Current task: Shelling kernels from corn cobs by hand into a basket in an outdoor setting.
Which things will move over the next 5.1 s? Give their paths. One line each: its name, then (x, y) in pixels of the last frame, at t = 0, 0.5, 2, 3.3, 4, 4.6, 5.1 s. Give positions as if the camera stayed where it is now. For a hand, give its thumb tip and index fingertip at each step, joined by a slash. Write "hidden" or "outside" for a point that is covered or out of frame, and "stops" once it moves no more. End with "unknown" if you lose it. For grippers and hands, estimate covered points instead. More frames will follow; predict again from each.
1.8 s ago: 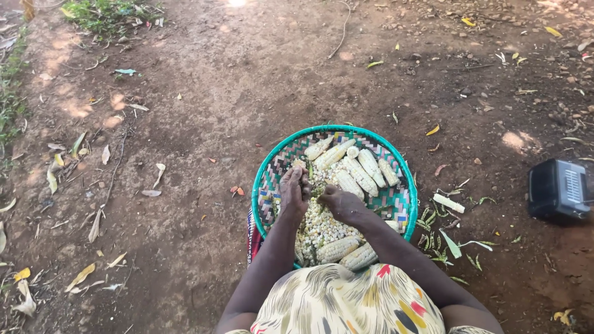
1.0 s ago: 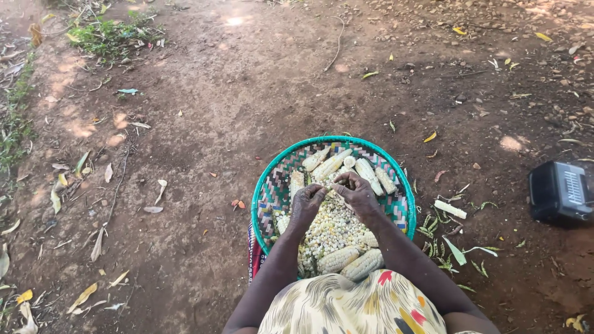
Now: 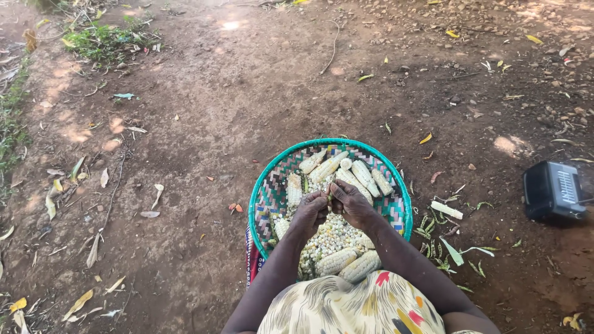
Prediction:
left hand: (328, 198)/(325, 201) (317, 197)/(317, 198) (323, 203)/(333, 191) (291, 185)/(298, 187) (304, 189)/(309, 192) (316, 196)/(322, 196) (310, 192)/(313, 196)
right hand: (331, 184)/(328, 191) (328, 191)/(325, 189) (322, 194)/(319, 191) (328, 160)/(324, 158) (313, 190)/(320, 189) (316, 176)/(318, 183) (309, 187)/(310, 189)

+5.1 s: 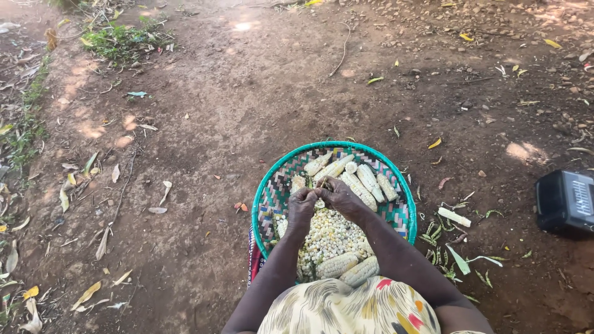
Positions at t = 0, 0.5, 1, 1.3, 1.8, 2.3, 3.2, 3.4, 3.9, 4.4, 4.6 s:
left hand: (316, 192)/(318, 196) (315, 187)/(317, 191) (307, 189)/(314, 189) (307, 193)/(313, 189) (314, 201)/(321, 195) (285, 183)/(292, 177) (317, 194)/(322, 195) (316, 195)/(321, 196) (316, 191)/(317, 196) (290, 188)/(287, 195) (293, 187)/(295, 195)
right hand: (315, 188)/(316, 189) (317, 197)/(306, 188) (307, 196)/(302, 179) (305, 203)/(302, 185) (310, 190)/(312, 190) (316, 186)/(316, 185) (319, 182)/(322, 185) (317, 183)/(321, 186) (314, 188)/(314, 187) stops

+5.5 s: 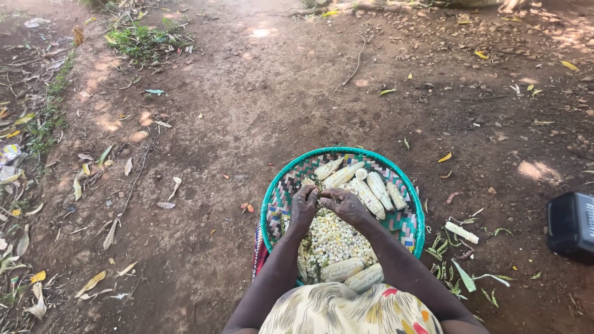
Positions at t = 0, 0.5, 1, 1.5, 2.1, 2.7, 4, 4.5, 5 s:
green pea pod: hidden hidden hidden hidden hidden (314, 200) (330, 190) (327, 189) (329, 194)
left hand: (316, 188)/(319, 190) (328, 195)/(326, 197) (323, 197)/(328, 196) (322, 196)/(326, 198) (291, 182)/(302, 186) (296, 181)/(306, 186) (326, 199)/(325, 198) (320, 195)/(319, 199) (323, 197)/(327, 200)
right hand: (324, 199)/(319, 197) (323, 195)/(325, 191) (324, 192)/(327, 192) (327, 187)/(328, 188) (324, 193)/(324, 194) (321, 211)/(320, 208) (328, 183)/(328, 192) (326, 190)/(326, 191) (336, 183)/(331, 189)

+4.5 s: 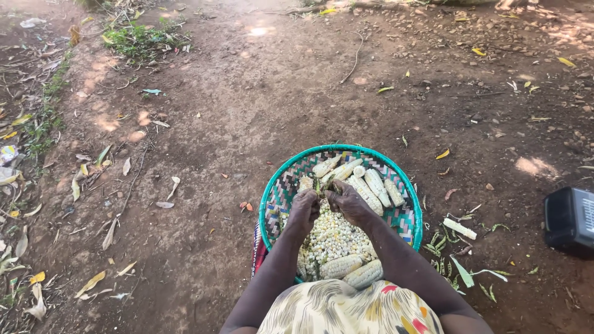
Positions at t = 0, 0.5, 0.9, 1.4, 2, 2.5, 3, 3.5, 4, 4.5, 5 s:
left hand: (317, 194)/(316, 198) (320, 197)/(324, 200) (322, 193)/(326, 202) (326, 198)/(326, 203) (325, 198)/(331, 203) (327, 203)/(330, 205) (322, 196)/(321, 208) (311, 191)/(316, 198) (317, 190)/(324, 192) (310, 186)/(315, 194) (315, 197)/(321, 193)
right hand: (323, 189)/(323, 190) (333, 182)/(328, 189) (328, 187)/(328, 183) (328, 185)/(329, 185) (325, 183)/(329, 190) (327, 183)/(329, 190) (320, 193)/(321, 194) (325, 192)/(319, 188) (331, 196)/(317, 183) (320, 201)/(310, 185) (317, 194)/(311, 185)

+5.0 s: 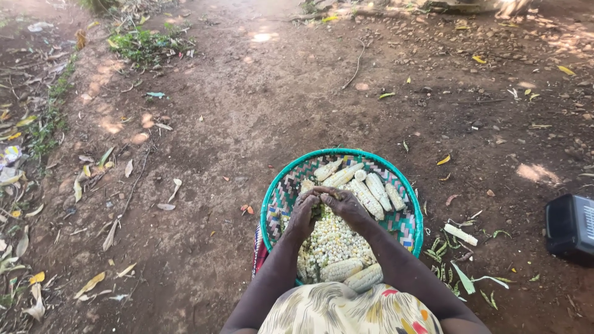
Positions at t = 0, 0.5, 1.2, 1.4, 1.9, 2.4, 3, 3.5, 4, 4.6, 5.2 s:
green pea pod: hidden hidden hidden hidden (317, 200) (328, 193) (332, 195) (331, 194) (327, 196) stops
left hand: (317, 199)/(323, 195) (319, 202)/(326, 200) (319, 199)/(323, 194) (294, 185)/(304, 183) (292, 182)/(308, 186) (323, 196)/(327, 199) (325, 200)/(327, 200) stops
right hand: (320, 196)/(313, 187) (324, 192)/(322, 191) (332, 182)/(332, 180) (351, 174)/(347, 180) (325, 214)/(321, 210) (331, 193)/(329, 190) (328, 189)/(329, 193) (327, 189)/(328, 194) (328, 189)/(330, 193) (327, 194)/(330, 194) (326, 194)/(328, 194)

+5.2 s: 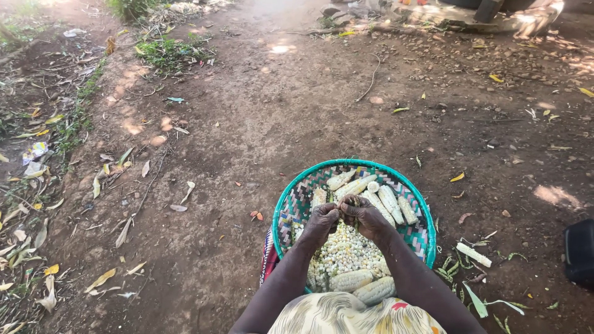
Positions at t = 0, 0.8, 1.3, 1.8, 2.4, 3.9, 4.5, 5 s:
left hand: (340, 211)/(341, 214) (337, 211)/(341, 215) (319, 201)/(327, 202) (312, 198)/(316, 198) (318, 209)/(326, 207) (340, 212)/(344, 215) (341, 215)/(340, 217) (338, 216)/(340, 221)
right hand: (340, 204)/(342, 204) (336, 209)/(336, 205) (367, 194)/(363, 197) (478, 254)/(503, 237) (328, 210)/(323, 198) (345, 202)/(347, 205) (343, 203)/(343, 208) (338, 208)/(341, 215)

